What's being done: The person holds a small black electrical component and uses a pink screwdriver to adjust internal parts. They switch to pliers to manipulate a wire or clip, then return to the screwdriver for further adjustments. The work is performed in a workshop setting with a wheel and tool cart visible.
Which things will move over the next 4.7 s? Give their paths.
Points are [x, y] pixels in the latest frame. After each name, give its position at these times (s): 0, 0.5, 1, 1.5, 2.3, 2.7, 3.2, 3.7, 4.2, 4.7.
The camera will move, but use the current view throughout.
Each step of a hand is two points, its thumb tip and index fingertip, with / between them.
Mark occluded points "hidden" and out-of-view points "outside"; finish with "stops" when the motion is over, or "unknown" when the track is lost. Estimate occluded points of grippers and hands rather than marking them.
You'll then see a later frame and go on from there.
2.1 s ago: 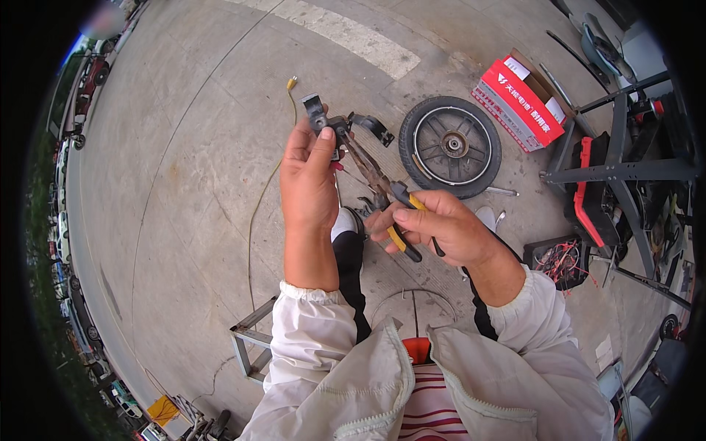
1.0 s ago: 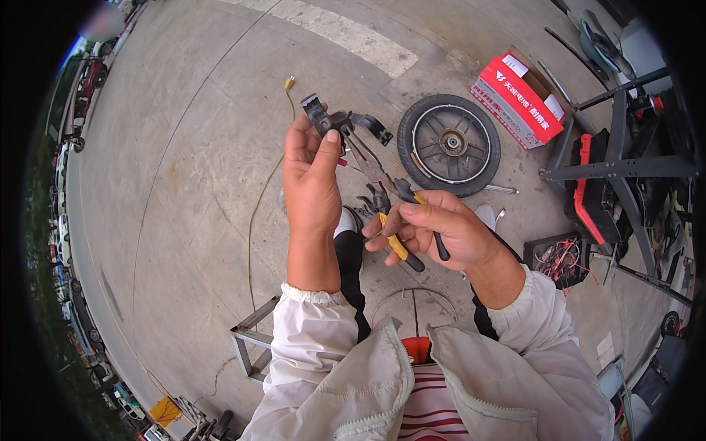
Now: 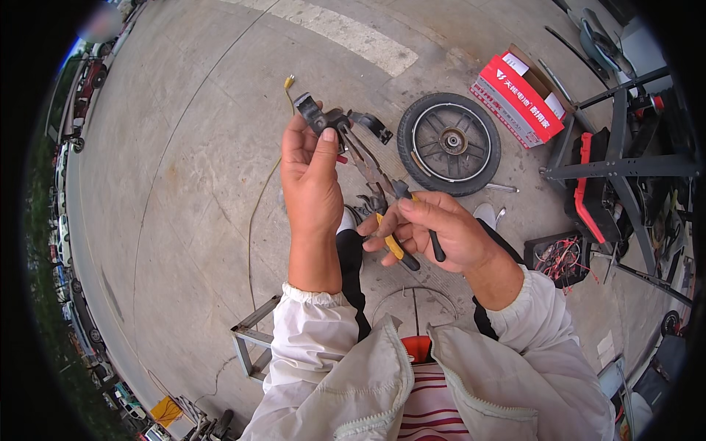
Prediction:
small black electrical component with clamp: [323, 119] [324, 119] [325, 119] [327, 119] [330, 120] [333, 121] [331, 125] [307, 129] [315, 130] [365, 129]
yellow and black needle-nose pliers: [386, 195] [388, 195] [389, 196] [392, 196] [396, 198] [396, 199] [404, 193] [408, 226] [391, 231] [402, 241]
pink screwdriver: [342, 160] [343, 160] [343, 159] [344, 159] [345, 160] [346, 160] [355, 166] [336, 165] [340, 168] [375, 178]
right hand: [406, 197]/[380, 228] [409, 197]/[382, 229] [410, 212]/[382, 224] [413, 208]/[387, 229] [417, 202]/[396, 228] [414, 200]/[400, 232] [415, 194]/[402, 222] [435, 241]/[434, 239] [399, 227]/[407, 223] [387, 178]/[384, 196]

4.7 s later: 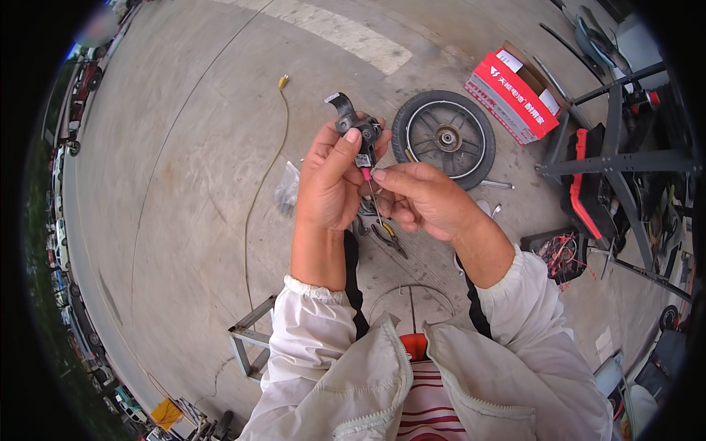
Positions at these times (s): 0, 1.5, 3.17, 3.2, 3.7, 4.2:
pink screwdriver: [367, 175] [444, 163] [424, 187] [421, 189] [404, 197] [396, 204]
left hand: [351, 130]/[362, 120] [356, 132]/[353, 118] [366, 135]/[352, 119] [365, 135]/[352, 120] [356, 131]/[352, 122] [363, 133]/[351, 120]
right hand: [379, 176]/[376, 194] [414, 145]/[401, 144] [405, 164]/[395, 148] [402, 167]/[394, 149] [385, 172]/[380, 141] [379, 175]/[379, 150]

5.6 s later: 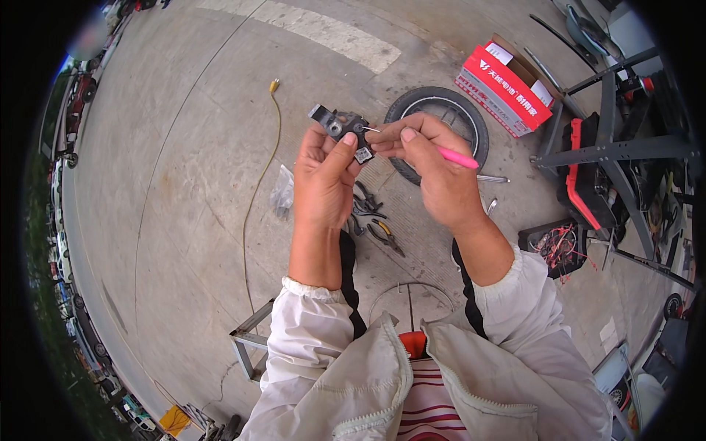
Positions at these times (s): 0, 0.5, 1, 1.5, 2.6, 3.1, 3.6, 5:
small black electrical component with clamp: [343, 126] [350, 123] [343, 126] [343, 130] [339, 135] [341, 133] [341, 133] [355, 135]
pink screwdriver: [445, 153] [389, 202] [392, 195] [431, 167] [414, 180] [392, 204] [381, 210] [451, 147]
left hand: [351, 135]/[343, 119] [353, 132]/[344, 124] [345, 134]/[337, 130] [344, 133]/[339, 125] [357, 140]/[339, 123] [336, 137]/[339, 123] [342, 135]/[341, 122] [348, 136]/[352, 122]
right hand: [405, 132]/[388, 132] [373, 169]/[375, 154] [371, 166]/[367, 152] [396, 144]/[385, 135] [384, 161]/[377, 153] [368, 174]/[364, 160] [362, 176]/[360, 160] [411, 132]/[394, 141]

